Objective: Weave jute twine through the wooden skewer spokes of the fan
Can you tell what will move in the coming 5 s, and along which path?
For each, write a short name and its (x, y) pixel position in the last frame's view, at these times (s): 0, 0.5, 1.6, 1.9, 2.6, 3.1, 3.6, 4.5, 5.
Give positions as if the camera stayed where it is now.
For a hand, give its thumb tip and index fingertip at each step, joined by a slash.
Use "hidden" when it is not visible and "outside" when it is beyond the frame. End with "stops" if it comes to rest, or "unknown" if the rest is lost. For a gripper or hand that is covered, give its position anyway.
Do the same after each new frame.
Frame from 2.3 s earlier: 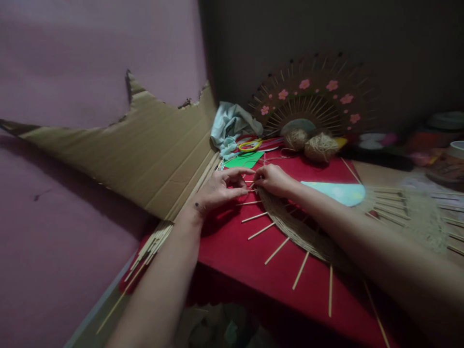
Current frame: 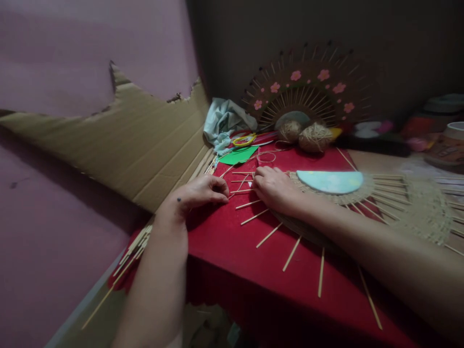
strand of jute twine: (241, 185) (244, 183) (264, 171) (268, 169) (267, 164) (268, 177) (274, 189) (272, 208) (255, 219)
left hand: (229, 202)/(228, 201) (234, 196)/(231, 199) (235, 172)/(238, 174) (250, 174)/(252, 176) (255, 181)/(254, 181) (258, 193)/(261, 191) (265, 206)/(268, 205) (262, 207)/(265, 211) (259, 206)/(264, 210)
right hand: (255, 184)/(257, 189) (256, 184)/(256, 189) (275, 158)/(272, 173) (275, 158)/(275, 174) (267, 164)/(271, 181) (268, 181)/(271, 197) (277, 196)/(277, 209) (276, 208)/(278, 212) (254, 227)/(250, 234)

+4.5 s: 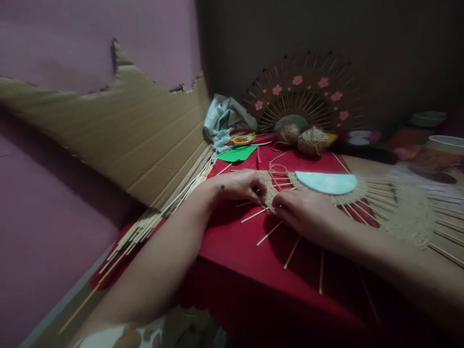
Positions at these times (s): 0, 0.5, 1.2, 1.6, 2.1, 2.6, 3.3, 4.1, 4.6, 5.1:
strand of jute twine: (271, 206) (254, 216) (249, 214) (250, 215) (250, 214) (250, 215) (256, 201) (254, 199) (272, 207) (287, 221)
right hand: (276, 206)/(277, 210) (254, 224)/(249, 231) (233, 252)/(234, 251) (252, 254)/(240, 248) (255, 233)/(257, 238) (255, 235)/(250, 238) (250, 215)/(251, 219) (247, 217)/(248, 219) (277, 207)/(278, 208) (300, 221)/(300, 230)

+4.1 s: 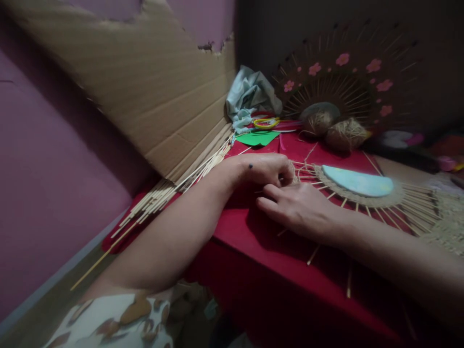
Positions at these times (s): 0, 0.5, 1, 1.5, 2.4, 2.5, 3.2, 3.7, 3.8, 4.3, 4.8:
woven jute and skewer fan with light blue center: (360, 214) (361, 214) (363, 210) (368, 209) (366, 209) (366, 209) stops
strand of jute twine: (276, 187) (295, 197) (311, 214) (316, 218) (311, 236) (308, 239) (306, 243) (304, 237) (304, 239) (303, 236) (321, 235)
left hand: (275, 187)/(283, 195) (279, 192)/(283, 195) (280, 192)/(286, 193) (297, 192)/(297, 191) (310, 220)/(302, 210) (309, 218)/(303, 210) (308, 220)/(301, 210) (309, 220)/(302, 211) (308, 219)/(303, 211) stops
right hand: (267, 204)/(266, 206) (302, 198)/(301, 200) (328, 217)/(324, 226) (333, 225)/(330, 235) (336, 259)/(332, 269) (329, 264)/(331, 278) (339, 287)/(346, 308) (326, 264)/(320, 272) (323, 271)/(323, 279) (325, 267)/(318, 272) unknown

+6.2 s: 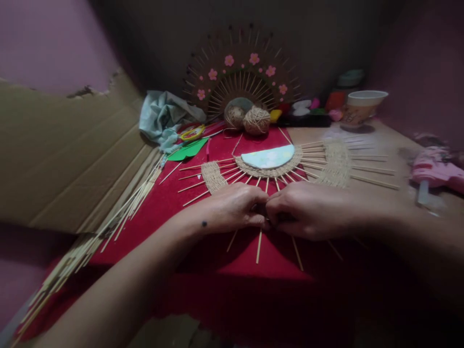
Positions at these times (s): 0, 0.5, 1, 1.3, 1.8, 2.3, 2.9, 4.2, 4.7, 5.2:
strand of jute twine: (270, 223) (284, 232) (286, 243) (287, 249) (288, 245) (292, 256) (290, 256) (283, 249) (293, 253) (316, 206)
left hand: (271, 227)/(266, 220) (272, 226)/(260, 221) (275, 226)/(260, 220) (274, 227)/(260, 220) (273, 226)/(266, 219) (273, 225)/(270, 234) (276, 261)/(281, 240) (260, 276)/(294, 264) (263, 271)/(282, 246) (251, 267)/(274, 244)
right hand: (284, 223)/(282, 232) (312, 238)/(315, 251) (329, 268)/(335, 290) (326, 283)/(334, 301) (330, 275)/(340, 293) (328, 280)/(329, 295) (312, 261)/(313, 266) (306, 241)/(296, 238) (309, 235)/(293, 236) (324, 205)/(325, 212)

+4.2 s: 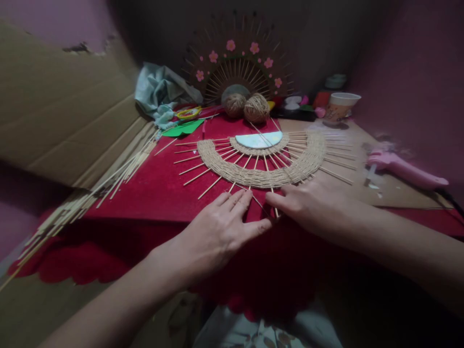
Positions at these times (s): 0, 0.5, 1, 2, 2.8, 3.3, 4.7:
woven jute and skewer fan with light blue center: (261, 161) (262, 161) (262, 160) (258, 161) (249, 158) (247, 158) (251, 158)
strand of jute twine: (264, 209) (272, 212) (294, 178) (274, 192) (243, 195) (253, 187) (274, 207)
left hand: (244, 227)/(272, 218) (247, 222)/(264, 205) (238, 219)/(258, 204) (201, 186)/(211, 181) (183, 172)/(185, 176) (242, 187)/(242, 189) (260, 196)/(259, 204)
right hand: (283, 203)/(275, 203) (286, 198)/(273, 201) (299, 176)/(300, 184) (286, 188)/(291, 199) (260, 195)/(259, 204) (269, 185)/(262, 192) (293, 215)/(294, 230)

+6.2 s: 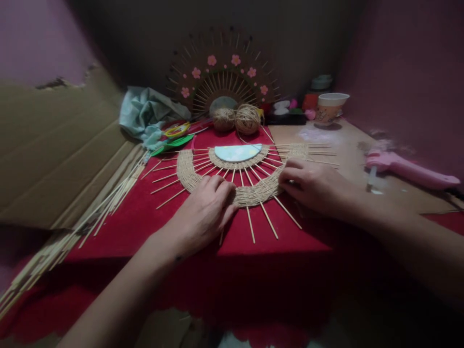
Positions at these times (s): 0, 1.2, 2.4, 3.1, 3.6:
strand of jute twine: (276, 189) (275, 197) (286, 196) (296, 222) (312, 228)
left hand: (236, 205)/(233, 198) (240, 202)/(245, 199) (272, 202)/(270, 205) (272, 203)/(273, 200) (290, 212)/(293, 214)
right hand: (282, 182)/(284, 187) (284, 192)/(284, 197) (300, 195)/(300, 205) (329, 235)/(338, 254) (329, 225)/(322, 236)

